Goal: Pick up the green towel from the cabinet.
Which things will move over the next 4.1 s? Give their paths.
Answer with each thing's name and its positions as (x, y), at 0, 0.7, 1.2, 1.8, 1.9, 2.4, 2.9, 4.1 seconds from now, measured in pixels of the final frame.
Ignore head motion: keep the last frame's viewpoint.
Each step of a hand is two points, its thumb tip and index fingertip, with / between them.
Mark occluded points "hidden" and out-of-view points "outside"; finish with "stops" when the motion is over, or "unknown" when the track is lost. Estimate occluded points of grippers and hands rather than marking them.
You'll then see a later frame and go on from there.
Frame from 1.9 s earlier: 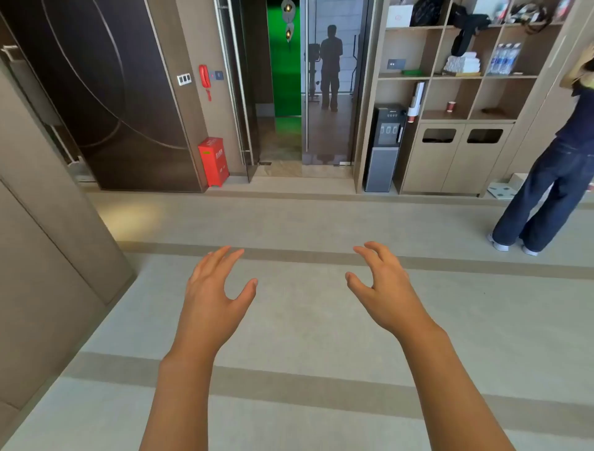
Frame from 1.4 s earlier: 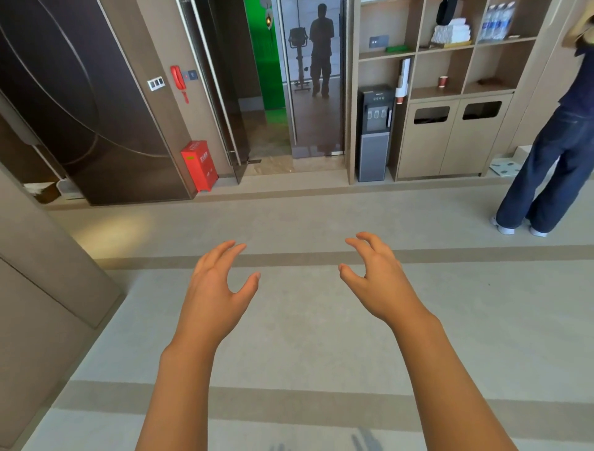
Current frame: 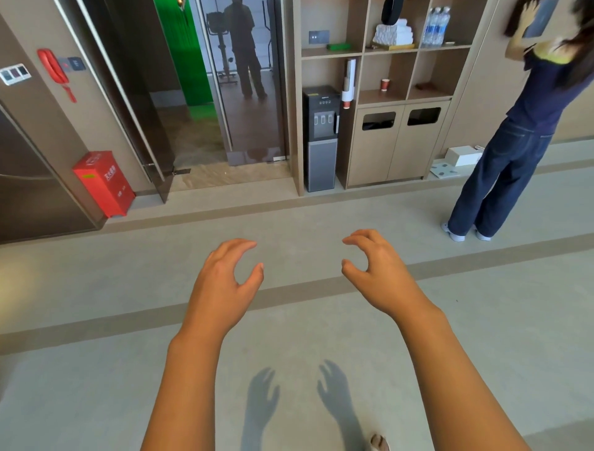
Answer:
left hand: (258, 266)/(257, 245) (316, 172)/(314, 162) (323, 150)/(321, 142) (292, 119)/(291, 112) (288, 116)/(288, 110) (293, 105)/(293, 99) (309, 88)/(309, 83) (287, 71)/(288, 67)
right hand: (345, 260)/(344, 241) (367, 173)/(364, 163) (366, 159)/(364, 152) (329, 124)/(331, 117) (326, 121)/(327, 114) (324, 110)/(324, 104) (334, 92)/(333, 88) (314, 74)/(314, 69)

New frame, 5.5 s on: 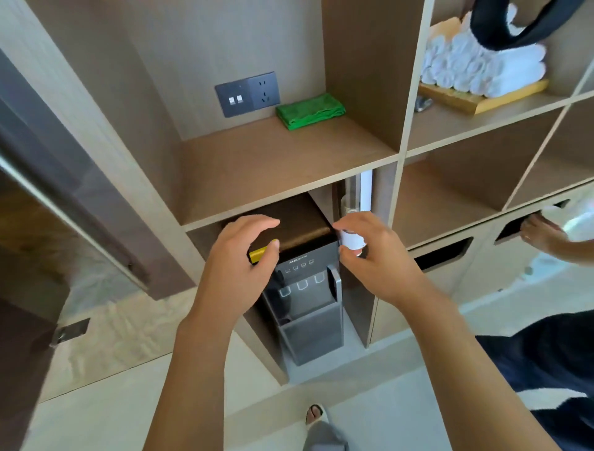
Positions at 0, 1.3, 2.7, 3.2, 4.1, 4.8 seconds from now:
green towel: (310, 111) (293, 112) (315, 143) (321, 147) (337, 166) (173, 343)
left hand: (273, 243)/(278, 224) (290, 124)/(290, 110) (307, 145)/(307, 137) (309, 153)/(314, 143) (325, 188)/(329, 170) (154, 383)/(128, 359)
right hand: (341, 247)/(333, 224) (296, 108)/(301, 104) (314, 131)/(313, 126) (321, 147)/(317, 134) (342, 174)/(335, 164) (190, 328)/(180, 312)

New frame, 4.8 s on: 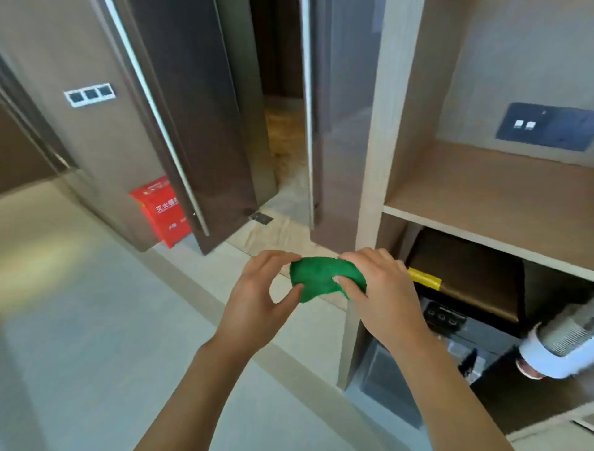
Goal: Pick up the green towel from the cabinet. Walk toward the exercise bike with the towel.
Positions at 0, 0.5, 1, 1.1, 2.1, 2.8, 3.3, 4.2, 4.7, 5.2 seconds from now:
green towel: (325, 276) (116, 309) outside outside outside hidden hidden hidden hidden hidden
left hand: (298, 287)/(299, 260) (22, 359)/(17, 332) outside outside outside unknown
right hand: (339, 278)/(341, 261) (137, 310)/(137, 298) outside outside outside unknown

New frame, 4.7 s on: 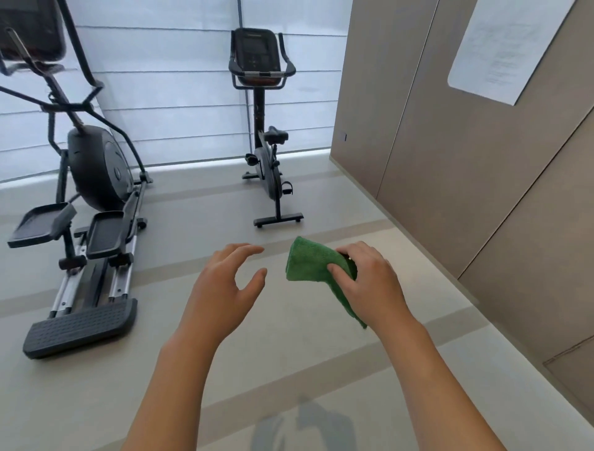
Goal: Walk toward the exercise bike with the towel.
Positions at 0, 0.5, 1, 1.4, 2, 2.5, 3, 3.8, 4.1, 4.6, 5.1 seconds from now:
green towel: (320, 265) (239, 224) (223, 183) (246, 153) (235, 138) (209, 121) (219, 113) (266, 98) (272, 99) (266, 93) (265, 96)
left hand: (263, 272)/(264, 251) (201, 228)/(201, 210) (207, 186)/(203, 171) (235, 154)/(232, 146) (228, 132)/(227, 125) (203, 118)/(203, 110) (199, 112)/(198, 104) (246, 95)/(246, 90) (251, 95)/(252, 89) (245, 87)/(246, 83) (243, 90)/(244, 87)
right hand: (332, 264)/(333, 257) (246, 219)/(246, 213) (232, 180)/(231, 176) (253, 155)/(252, 150) (237, 138)/(238, 133) (211, 120)/(212, 118) (221, 110)/(222, 109) (268, 95)/(269, 94) (274, 98)/(274, 95) (267, 91)/(268, 89) (266, 94)/(267, 93)

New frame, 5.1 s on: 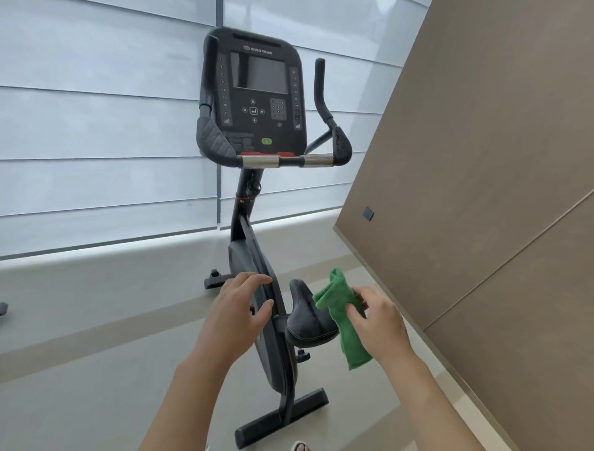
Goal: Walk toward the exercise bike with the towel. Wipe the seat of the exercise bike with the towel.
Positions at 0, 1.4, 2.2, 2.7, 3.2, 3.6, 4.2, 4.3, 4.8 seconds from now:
green towel: (343, 312) (310, 298) (314, 307) (300, 290) (304, 310) (285, 328) (317, 314) (326, 313) (319, 299)
left hand: (270, 300)/(271, 280) (304, 327)/(292, 310) (301, 341)/(291, 315) (300, 340)/(290, 315) (289, 341)/(282, 324) (276, 342)/(269, 324) (292, 323)/(287, 306) (303, 321)/(299, 306) (308, 330)/(307, 313)
right hand: (347, 304)/(346, 296) (310, 308)/(312, 296) (317, 315)/(314, 301) (302, 295)/(301, 284) (306, 315)/(304, 305) (284, 338)/(282, 327) (319, 319)/(317, 306) (331, 320)/(329, 306) (318, 293)/(321, 298)

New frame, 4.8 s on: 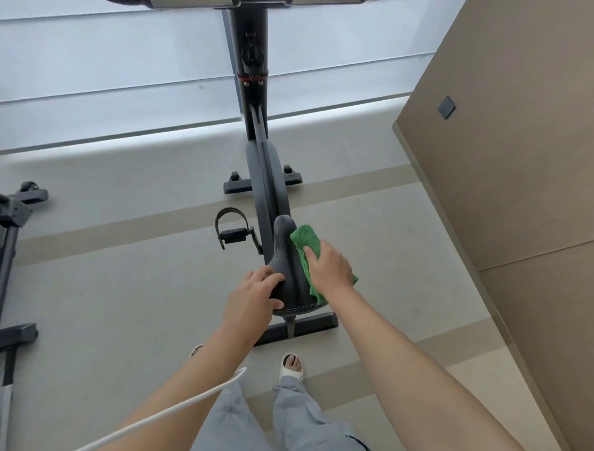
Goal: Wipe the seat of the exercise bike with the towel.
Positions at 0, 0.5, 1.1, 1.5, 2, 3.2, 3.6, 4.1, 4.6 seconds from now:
green towel: (309, 253) (308, 266) (266, 217) (274, 225) (274, 222) (311, 255) (306, 231) (307, 259) (306, 257)
left hand: (278, 300)/(282, 276) (277, 304)/(281, 282) (278, 306)/(282, 286) (278, 308)/(281, 285) (279, 310)/(282, 284) (282, 300)/(282, 280) (276, 308)/(279, 290) (279, 311)/(280, 289) (280, 304)/(281, 281)
right hand: (308, 246)/(314, 251) (308, 279)/(321, 254) (266, 224)/(274, 213) (272, 240)/(280, 214) (271, 237)/(285, 211) (303, 264)/(324, 247) (304, 234)/(313, 246) (305, 271)/(319, 254) (304, 269)/(311, 250)

